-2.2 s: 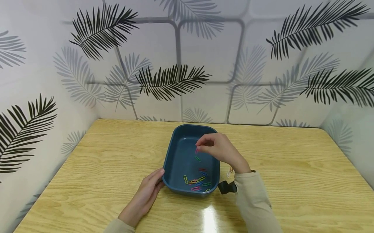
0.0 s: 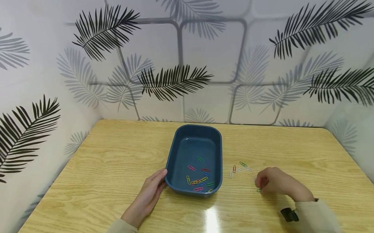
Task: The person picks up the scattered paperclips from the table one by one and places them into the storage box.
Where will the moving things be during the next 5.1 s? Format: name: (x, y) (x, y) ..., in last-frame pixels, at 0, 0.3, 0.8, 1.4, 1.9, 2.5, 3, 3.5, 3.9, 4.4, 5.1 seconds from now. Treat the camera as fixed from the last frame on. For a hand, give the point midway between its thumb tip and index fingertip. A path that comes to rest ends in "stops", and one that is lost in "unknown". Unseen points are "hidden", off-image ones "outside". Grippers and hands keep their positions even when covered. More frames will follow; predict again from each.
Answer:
green paperclip: (259, 190) (258, 189) (256, 181) (253, 171) (236, 154) (213, 144) (206, 145) (204, 148) (203, 148) (200, 174) (200, 174)
right hand: (255, 184) (254, 185) (253, 182) (248, 163) (233, 149) (212, 139) (205, 140) (204, 143) (204, 144) (203, 146) (218, 148)

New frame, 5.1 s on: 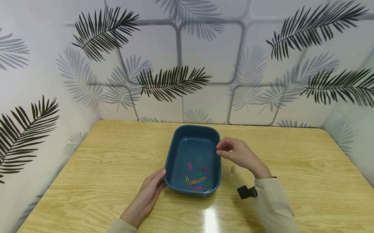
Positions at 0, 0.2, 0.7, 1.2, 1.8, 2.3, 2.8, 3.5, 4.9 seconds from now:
white paperclip: (254, 180) (254, 180) (254, 180) (254, 180) (254, 183) (255, 184) hidden hidden (223, 154)
right hand: (216, 149) (225, 150) (245, 167) (247, 179) (249, 179) (250, 179) (251, 179) (252, 176) (221, 149)

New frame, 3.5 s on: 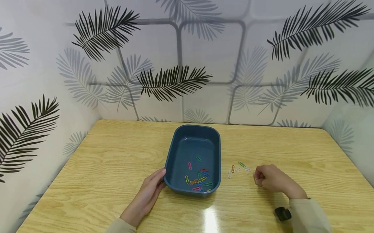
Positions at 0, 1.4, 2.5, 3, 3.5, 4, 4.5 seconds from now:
white paperclip: hidden (223, 154) (203, 151) (198, 162) stops
right hand: (252, 176) (221, 149) (203, 145) (203, 145) (202, 147) (202, 151) (221, 150)

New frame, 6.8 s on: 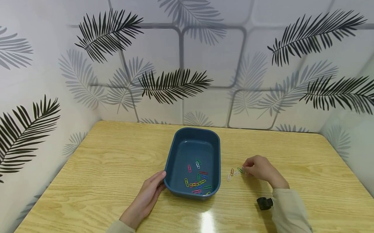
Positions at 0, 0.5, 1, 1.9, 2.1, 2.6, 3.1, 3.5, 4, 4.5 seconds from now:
white paperclip: (244, 171) (241, 167) (237, 162) (218, 164) (213, 167) (209, 170) (203, 184) stops
right hand: (239, 165) (237, 161) (233, 155) (216, 157) (212, 160) (207, 163) (207, 165) (213, 159) (234, 157) (235, 166)

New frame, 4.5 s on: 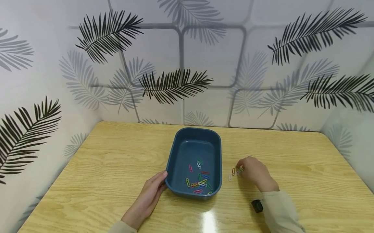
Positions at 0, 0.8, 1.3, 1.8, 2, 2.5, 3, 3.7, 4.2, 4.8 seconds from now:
green paperclip: (241, 170) hidden hidden (243, 167) (242, 166) (239, 161) (229, 159) (212, 168) (208, 173) hidden
right hand: (236, 166) (240, 168) (241, 167) (239, 163) (238, 162) (234, 156) (226, 153) (210, 162) (208, 165) (210, 162)

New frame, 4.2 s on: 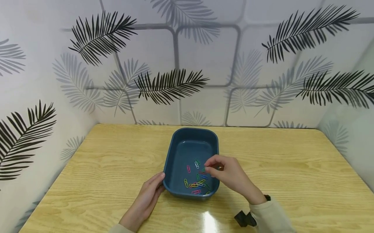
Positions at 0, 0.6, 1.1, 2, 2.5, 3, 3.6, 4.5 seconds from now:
white paperclip: (234, 174) (234, 174) (234, 174) (234, 174) hidden hidden (232, 169) (225, 159)
right hand: (205, 164) (207, 162) (225, 155) (231, 169) (231, 170) (233, 172) (231, 165) (221, 154)

